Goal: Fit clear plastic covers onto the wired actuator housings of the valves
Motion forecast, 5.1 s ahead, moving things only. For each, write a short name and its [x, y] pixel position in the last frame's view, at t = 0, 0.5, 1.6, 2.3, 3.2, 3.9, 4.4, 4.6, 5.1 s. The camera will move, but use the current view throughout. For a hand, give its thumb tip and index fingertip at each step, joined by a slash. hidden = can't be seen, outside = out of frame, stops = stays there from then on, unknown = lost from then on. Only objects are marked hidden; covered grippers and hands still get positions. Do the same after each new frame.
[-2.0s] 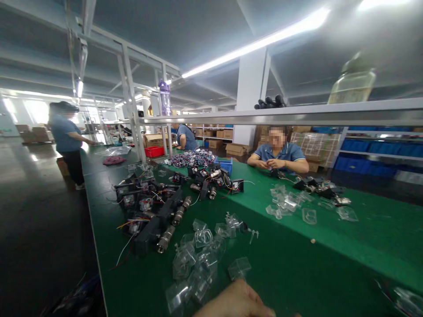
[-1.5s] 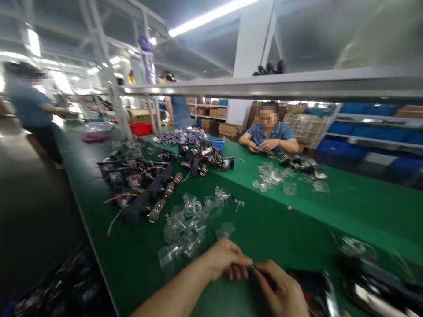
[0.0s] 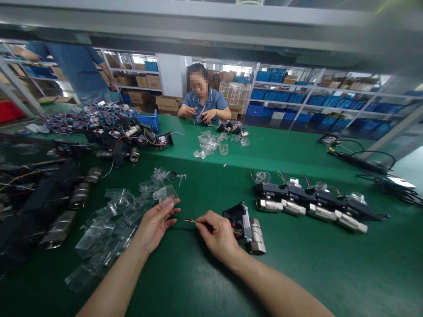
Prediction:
clear plastic cover: [167, 197] [171, 211] [178, 221] [179, 223] [183, 225] [190, 225] [188, 228] stops
left hand: [174, 205]/[175, 197] [185, 217]/[180, 198] [189, 227]/[186, 206] [191, 229]/[188, 209] [194, 234]/[191, 213] [200, 234]/[194, 213] stops
right hand: [198, 223]/[195, 227] [200, 220]/[195, 224] [196, 228]/[194, 232] [197, 229]/[194, 234] [197, 231]/[194, 231] [200, 230]/[195, 234] stops

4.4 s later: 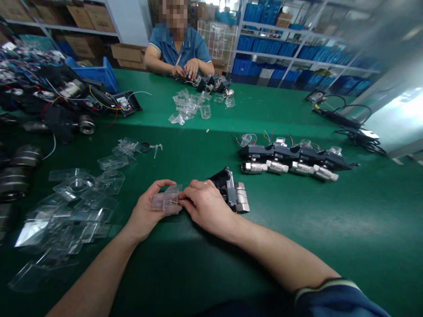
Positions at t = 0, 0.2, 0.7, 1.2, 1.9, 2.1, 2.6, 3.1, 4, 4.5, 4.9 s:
clear plastic cover: [168, 201] [164, 202] [166, 200] [177, 197] [173, 200] [172, 196] [169, 193] [170, 194] [172, 195] [179, 195] [181, 190]
left hand: [180, 207]/[172, 185] [179, 208]/[171, 186] [180, 208]/[170, 185] [184, 207]/[176, 187] [181, 214]/[180, 185] [175, 202]/[180, 180] [170, 199]/[180, 182] [169, 201]/[180, 183] [174, 206]/[179, 178] [179, 206]/[183, 182] [178, 195]/[186, 193]
right hand: [181, 200]/[179, 200] [182, 202]/[175, 202] [182, 200]/[174, 203] [183, 198]/[182, 199] [188, 202]/[186, 201] [188, 199]/[185, 199] [190, 196]/[187, 196] [187, 196]/[186, 197] [188, 195]/[185, 197] [195, 192]/[188, 196] [185, 204]/[173, 179]

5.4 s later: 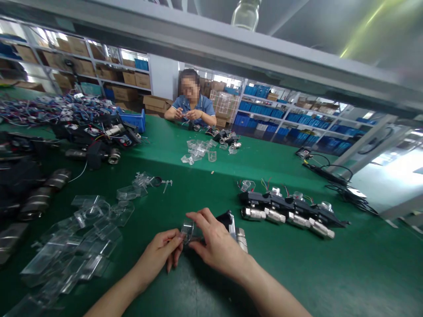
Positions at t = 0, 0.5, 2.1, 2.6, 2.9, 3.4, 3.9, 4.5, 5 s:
valve with black actuator housing: [231, 231] hidden hidden [231, 219] [231, 217] [231, 217] [217, 215] [225, 207] [225, 208]
clear plastic cover: [189, 232] [202, 226] hidden [224, 197] [225, 197] hidden hidden [227, 197] [225, 191]
valve with black actuator housing: [298, 212] [298, 212] [298, 212] [298, 212] [298, 212] [298, 212] [298, 212] [298, 212] [291, 207]
valve with black actuator housing: [323, 220] [323, 220] [323, 220] [323, 220] [323, 220] [323, 220] [323, 220] [324, 221] [312, 211]
right hand: [195, 243]/[185, 216] [207, 237]/[200, 216] unknown

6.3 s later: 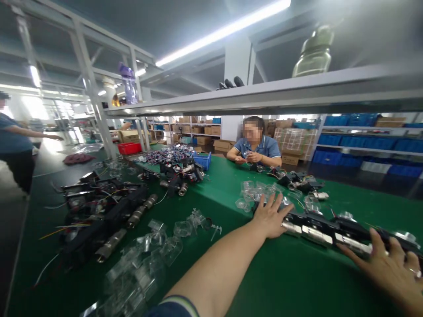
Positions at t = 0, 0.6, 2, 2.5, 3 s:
valve with black actuator housing: [268, 216] [260, 220] stops
valve with black actuator housing: [292, 222] [287, 229] stops
valve with black actuator housing: [317, 229] [317, 239] stops
valve with black actuator housing: [354, 238] [354, 252] stops
valve with black actuator housing: [399, 251] [403, 268] stops
pile of clear plastic covers: [145, 264] [145, 264] hidden hidden [136, 290]
left hand: [288, 228]/[291, 204] [144, 269]/[159, 240] unknown
right hand: [344, 237]/[371, 226] [247, 256]/[253, 232] unknown

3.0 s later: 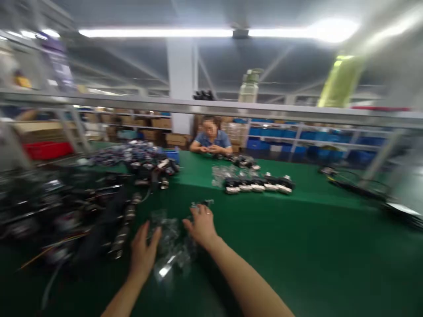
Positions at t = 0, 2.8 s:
left hand: [164, 225]/[159, 217] [220, 288]/[223, 276]

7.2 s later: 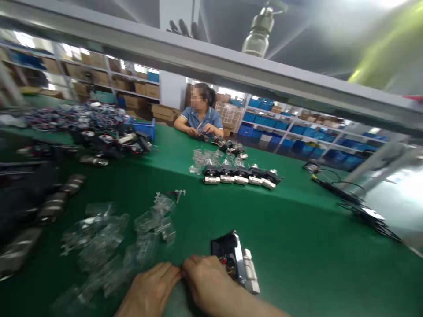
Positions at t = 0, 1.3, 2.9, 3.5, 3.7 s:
valve with black actuator housing: [237, 262] [232, 250] hidden [231, 257] [233, 256]
left hand: [173, 276]/[180, 285] [181, 254]/[175, 275] [173, 255]/[174, 271] [179, 252]/[177, 269] [177, 250]/[177, 268]
right hand: [191, 275]/[187, 277] [184, 260]/[183, 271] unknown

